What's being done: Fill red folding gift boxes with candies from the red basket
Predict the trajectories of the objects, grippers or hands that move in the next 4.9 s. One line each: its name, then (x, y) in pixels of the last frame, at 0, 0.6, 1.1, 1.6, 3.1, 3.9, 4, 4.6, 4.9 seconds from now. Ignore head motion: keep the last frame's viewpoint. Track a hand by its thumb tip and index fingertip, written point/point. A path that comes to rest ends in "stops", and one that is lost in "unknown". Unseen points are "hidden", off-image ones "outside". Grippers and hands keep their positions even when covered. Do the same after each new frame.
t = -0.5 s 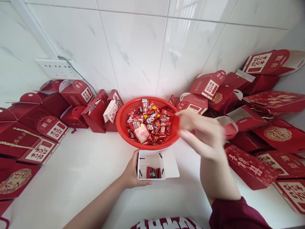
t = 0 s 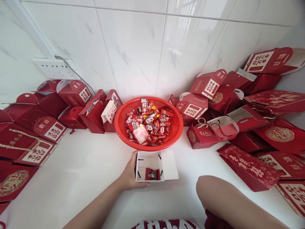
red gift box with cord handles: (150, 167) (150, 165) (149, 166) (152, 169) (153, 173) (152, 169) stops
dark red wrapped candy: hidden hidden hidden (160, 125) (149, 172) stops
red and white wrapped candy: hidden hidden hidden hidden hidden (135, 128) (133, 130) (150, 144) (156, 170)
left hand: (150, 186)/(145, 151) (149, 186)/(145, 151) (150, 185)/(145, 150) (151, 190)/(145, 153) (151, 195)/(147, 155) (151, 190)/(146, 153) stops

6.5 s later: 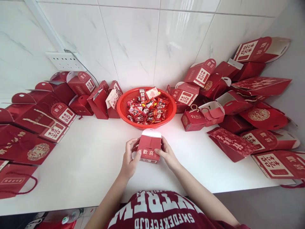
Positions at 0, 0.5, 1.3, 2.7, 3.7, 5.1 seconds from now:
red gift box with cord handles: (150, 148) (149, 150) (126, 159) (77, 89) (74, 94) (74, 89)
left hand: (140, 150)/(138, 142) (139, 152)/(139, 140) (128, 169)/(128, 149) (86, 88)/(70, 85) (85, 91)/(68, 88) (133, 137)/(138, 135)
right hand: (154, 149)/(157, 133) (155, 153)/(155, 137) (153, 157)/(152, 142) (156, 149)/(154, 138) (156, 149)/(154, 140) (245, 148)/(249, 142)

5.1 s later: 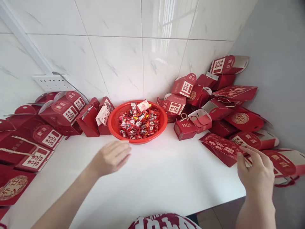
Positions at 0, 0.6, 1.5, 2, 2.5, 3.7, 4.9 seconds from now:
red gift box with cord handles: (281, 163) (281, 163) (281, 163) (276, 161) hidden (151, 176) (143, 167)
long red floral gift box: (222, 148) (221, 146) (213, 147) stops
left hand: (127, 155)/(132, 153) (148, 171)/(154, 159) (148, 171)/(153, 159) unknown
right hand: (237, 154)/(239, 147) (225, 156)/(229, 149) (254, 159)/(285, 157) (284, 164)/(296, 161) unknown

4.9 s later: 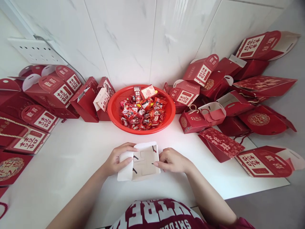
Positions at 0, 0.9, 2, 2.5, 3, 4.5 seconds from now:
red gift box with cord handles: (145, 162) (149, 165) (148, 159) (147, 159) (147, 157) (144, 153)
left hand: (132, 157)/(139, 151) (133, 160)/(146, 148) (148, 179)/(138, 138) (147, 179)/(137, 142) (148, 176)/(140, 144) (143, 171)/(137, 136)
right hand: (154, 165)/(165, 172) (154, 165)/(150, 154) (155, 189)/(154, 138) (150, 181)/(155, 137) (149, 176)/(152, 141) unknown

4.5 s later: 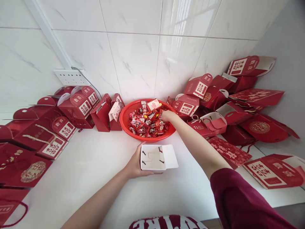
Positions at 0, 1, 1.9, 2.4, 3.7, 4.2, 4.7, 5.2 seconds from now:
red and gold candy packet: hidden hidden hidden (158, 123) (150, 160) stops

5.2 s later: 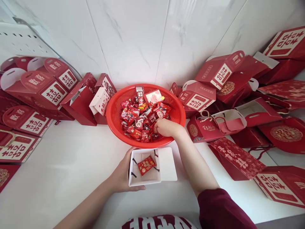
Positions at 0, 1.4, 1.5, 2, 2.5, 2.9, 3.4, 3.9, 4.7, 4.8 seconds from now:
red gift box with cord handles: (145, 167) (145, 167) (145, 167) (146, 167) (146, 167) (145, 168) (146, 168) (145, 168) (147, 170) (149, 174)
small red wrapped candy: hidden hidden (149, 131) (155, 138) (137, 174) (137, 174) (137, 174) (137, 174) hidden hidden
red candy with white lettering: hidden hidden hidden hidden hidden hidden (130, 127) (130, 127) (145, 166) (145, 166)
left hand: (144, 189)/(139, 147) (144, 189)/(138, 147) (145, 189)/(138, 147) (145, 189)/(139, 147) (145, 191)/(138, 147) (144, 191)/(137, 147) (145, 191)/(138, 147) (145, 192)/(138, 147) (141, 199)/(137, 146) (131, 196)/(136, 147)

